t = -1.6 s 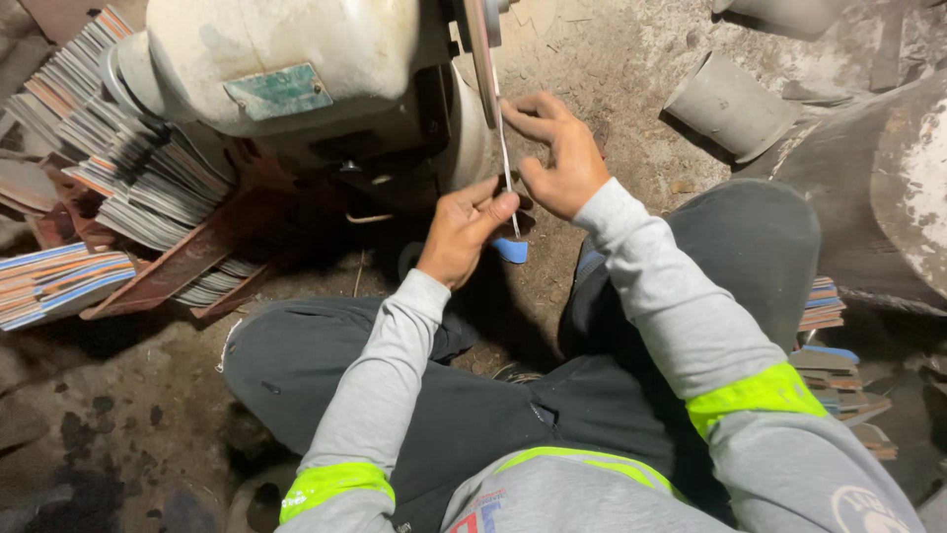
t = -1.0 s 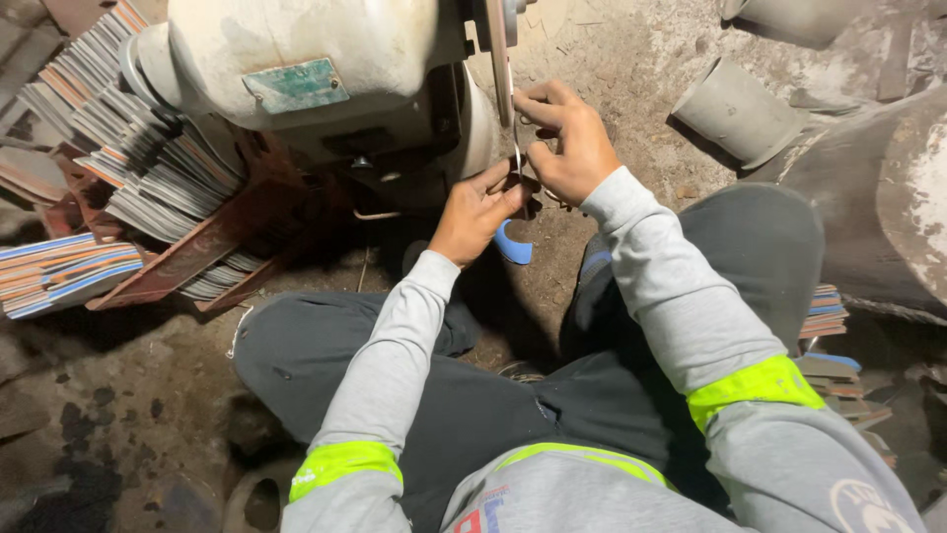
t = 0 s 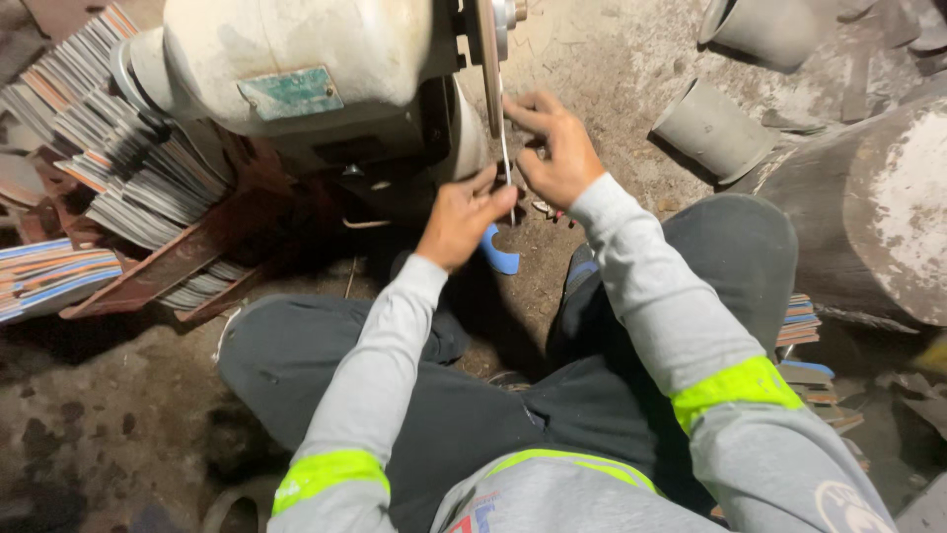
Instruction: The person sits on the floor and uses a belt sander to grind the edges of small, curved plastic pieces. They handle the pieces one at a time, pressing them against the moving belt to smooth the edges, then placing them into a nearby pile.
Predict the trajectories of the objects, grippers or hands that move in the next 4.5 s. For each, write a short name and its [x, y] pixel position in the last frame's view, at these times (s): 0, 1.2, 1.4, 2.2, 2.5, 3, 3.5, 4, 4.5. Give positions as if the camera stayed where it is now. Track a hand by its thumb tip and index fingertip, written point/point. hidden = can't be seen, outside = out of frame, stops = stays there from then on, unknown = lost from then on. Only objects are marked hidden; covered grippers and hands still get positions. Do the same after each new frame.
grey curved plastic piece: [505, 151] [501, 303] stops
blue curved plastic piece: [496, 255] [496, 255] [496, 255] [534, 227] [530, 206] [502, 118] [525, 182] [504, 126] [540, 186]
left hand: [514, 197]/[502, 168] [456, 255]/[445, 221] [458, 257]/[448, 228] [529, 279]/[537, 245] [525, 251]/[525, 222] [515, 178]/[522, 179] [525, 242]/[515, 220] [518, 181]/[519, 186] [531, 245]/[512, 214]
right hand: [530, 148]/[500, 99] [499, 271]/[506, 240] [495, 266]/[497, 244] [560, 190]/[561, 169] [555, 176]/[545, 145] [520, 118]/[503, 77] [555, 196]/[526, 151] [527, 130]/[502, 79] [572, 197]/[541, 154]

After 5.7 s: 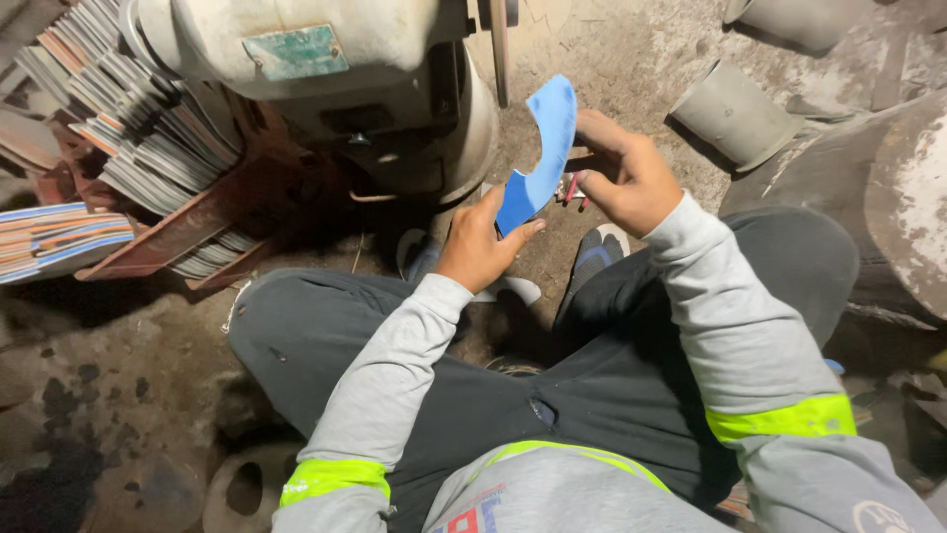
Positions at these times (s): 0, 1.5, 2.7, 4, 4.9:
blue curved plastic piece: [547, 163] [532, 120] [551, 188] [528, 160] [555, 176]
left hand: [541, 224]/[520, 193] [539, 189]/[541, 183] [549, 259]/[527, 172] [545, 247]/[514, 179] [536, 261]/[532, 197]
right hand: [580, 177]/[551, 121] [550, 142]/[536, 103] [586, 178]/[575, 159] [565, 178]/[539, 138] [566, 176]/[555, 151]

